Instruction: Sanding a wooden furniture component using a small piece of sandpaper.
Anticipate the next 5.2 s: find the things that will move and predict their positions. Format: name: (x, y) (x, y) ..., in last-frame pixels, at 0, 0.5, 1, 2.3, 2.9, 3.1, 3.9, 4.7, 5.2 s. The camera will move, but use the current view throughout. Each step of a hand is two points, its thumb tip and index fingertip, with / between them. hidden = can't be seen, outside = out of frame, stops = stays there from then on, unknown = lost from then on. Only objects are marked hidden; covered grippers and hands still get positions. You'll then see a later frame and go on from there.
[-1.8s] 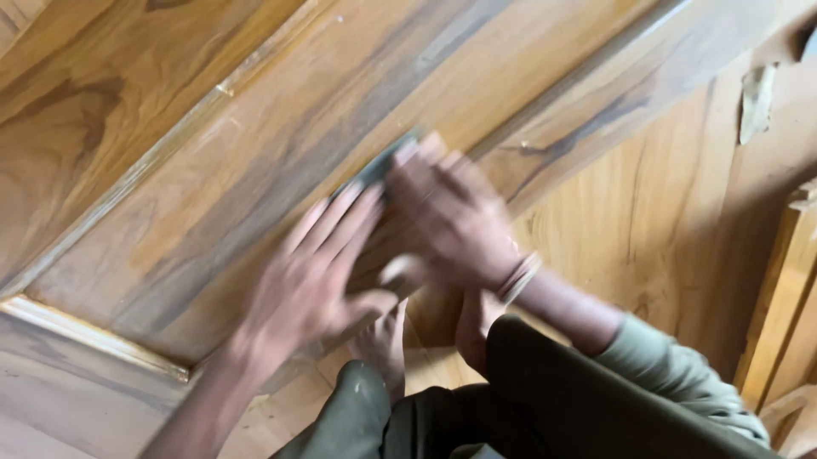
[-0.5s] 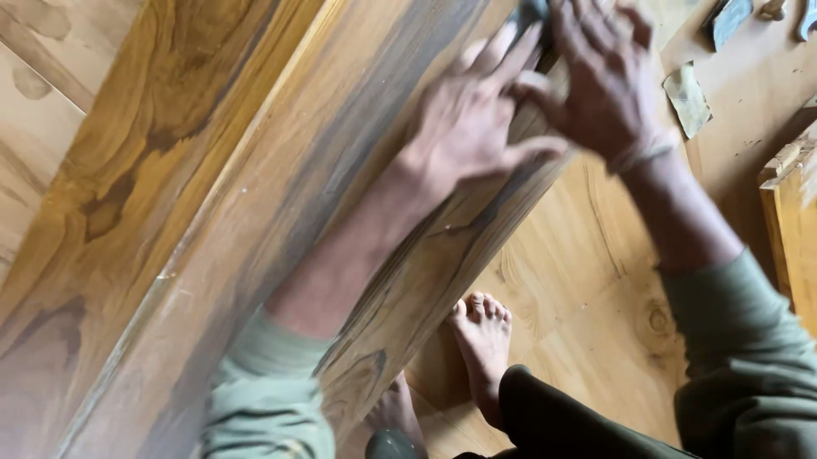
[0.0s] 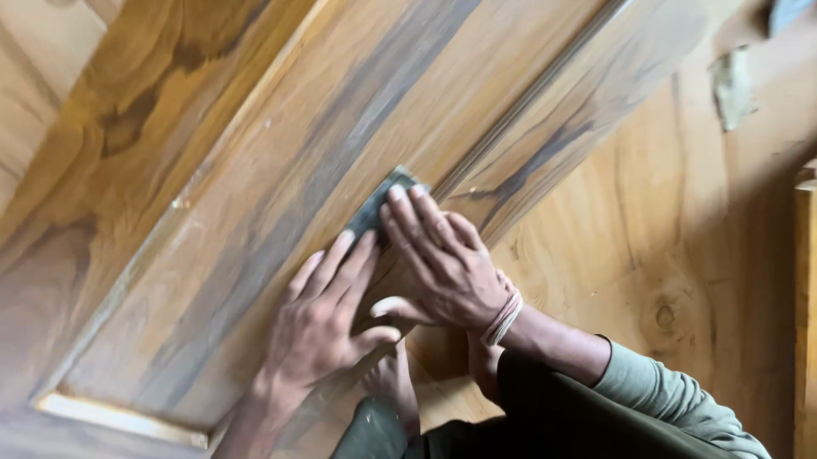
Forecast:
small gray sandpaper piece: (380, 204) (522, 73) (251, 338) (363, 149) hidden hidden hidden hidden hidden
left hand: (404, 334)/(376, 249) (531, 183)/(493, 92) (280, 430)/(255, 367) (399, 298)/(368, 180) unknown
right hand: (383, 297)/(403, 197) (508, 120)/(527, 57) (300, 394)/(264, 337) (414, 232)/(382, 172) (487, 148)/(517, 98) (458, 188)/(481, 125) (583, 87)/(623, 45) (596, 97)/(662, 36) unknown

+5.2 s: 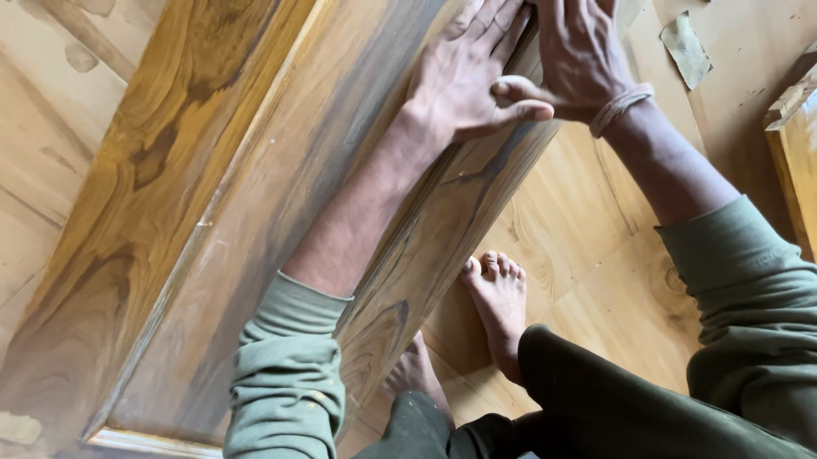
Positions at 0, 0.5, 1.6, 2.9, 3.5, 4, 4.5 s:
small gray sandpaper piece: hidden hidden (231, 237) (161, 400) (121, 381) (148, 293) (193, 224)

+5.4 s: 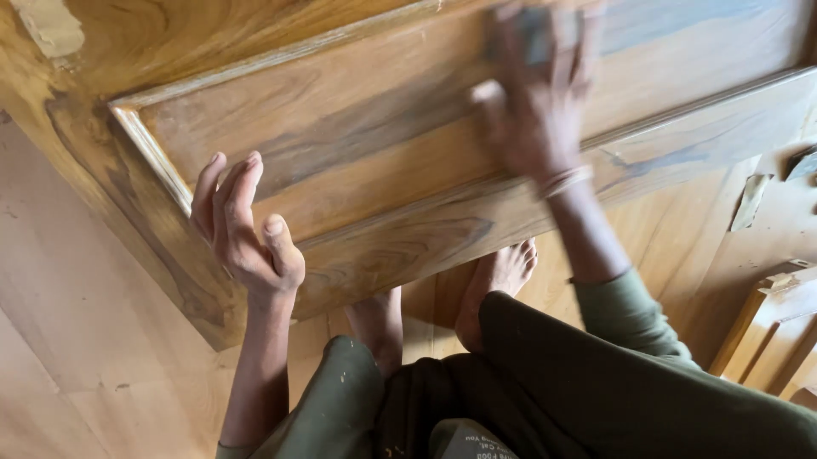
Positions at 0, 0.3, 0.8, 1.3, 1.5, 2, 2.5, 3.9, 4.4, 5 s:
small gray sandpaper piece: (536, 34) (407, 87) (488, 55) (781, 19) (603, 80) outside (792, 2) (447, 41) (595, 24) (771, 4)
left hand: (275, 210)/(256, 157) (285, 200)/(268, 150) (321, 182)/(297, 136) (353, 165)/(324, 124) (371, 165)/(332, 119) (366, 166)/(332, 122) (364, 169)/(329, 130) (348, 179)/(310, 133) (342, 183)/(302, 136) (336, 177)/(299, 127)
right hand: (488, 89)/(506, 20) (392, 154)/(395, 75) (482, 130)/(499, 49) (748, 37)/(774, 8) (566, 125)/(611, 47) (714, 55)/outside (781, 50)/outside (411, 151)/(432, 50) (681, 100)/(721, 2) (686, 61)/(743, 4)

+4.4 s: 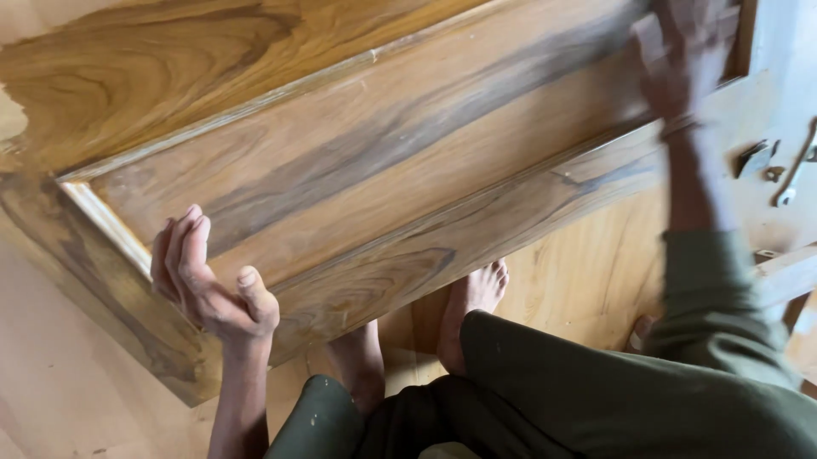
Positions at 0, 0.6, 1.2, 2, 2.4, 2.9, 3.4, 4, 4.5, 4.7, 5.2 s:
small gray sandpaper piece: (482, 60) (641, 20) (656, 15) (494, 92) (614, 37) (571, 71) (526, 64) (458, 54) (389, 58) (361, 59) (359, 78)
left hand: (244, 266)/(199, 222) (236, 262)/(194, 214) (170, 293)/(144, 239) (218, 244)/(189, 201) (222, 239)/(199, 202) (229, 227)/(210, 193) (236, 227)/(214, 189) (239, 233)/(208, 194) (154, 306)/(131, 242) (139, 338)/(92, 253) (150, 333)/(102, 260)
right hand: (580, 116)/(594, 25) (579, 78)/(619, 20) (610, 56)/(639, 10) (449, 177)/(479, 90) (572, 89)/(624, 27) (626, 61)/(659, 16) (594, 80)/(633, 25) (415, 154)/(445, 61) (570, 54)/(574, 34) (355, 182)/(349, 96) (611, 51)/(636, 10)

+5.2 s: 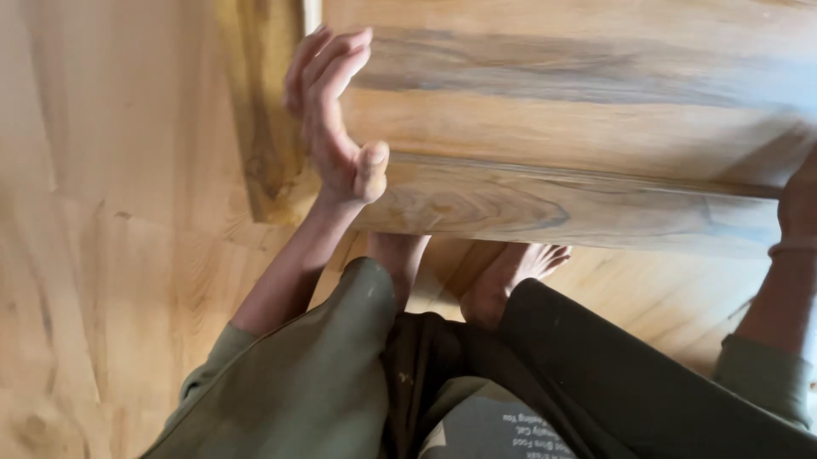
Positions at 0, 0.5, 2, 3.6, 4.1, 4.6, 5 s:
small gray sandpaper piece: (616, 40) (618, 56) (698, 14) (372, 65) (481, 132) (433, 116) (767, 198)
left hand: (371, 148)/(351, 53) (400, 141)/(387, 70) (414, 132)/(392, 68) (328, 80)/(337, 56) unknown
right hand: (766, 149)/(802, 129) (551, 123)/(622, 51) (587, 73)/(700, 2) (375, 197)/(350, 109) (473, 234)/(462, 167) (420, 225)/(408, 151) (661, 239)/(698, 207)

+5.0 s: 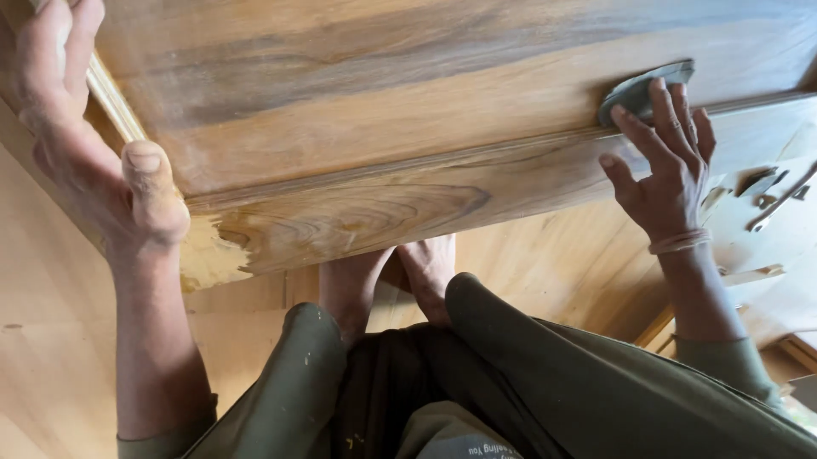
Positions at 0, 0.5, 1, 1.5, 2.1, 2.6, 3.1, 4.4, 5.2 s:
small gray sandpaper piece: (642, 92) (492, 106) (647, 69) (637, 15) outside outside outside (482, 18) (471, 35)
left hand: (148, 158)/(60, 26) (349, 144)/(264, 33) (351, 139)/(269, 42) (349, 108)/(269, 23) (335, 111)/(248, 25) (315, 105)/(222, 10) (281, 123)/(176, 16) (158, 238)/(68, 58) (379, 129)/(367, 51)
right hand: (561, 165)/(584, 122) (448, 195)/(482, 128) (564, 111)/(629, 79) (585, 78)/(640, 30) (581, 51)/outside (639, 18)/outside (517, 86)/(557, 20) (511, 88)/(508, 40) (468, 88)/(491, 25)

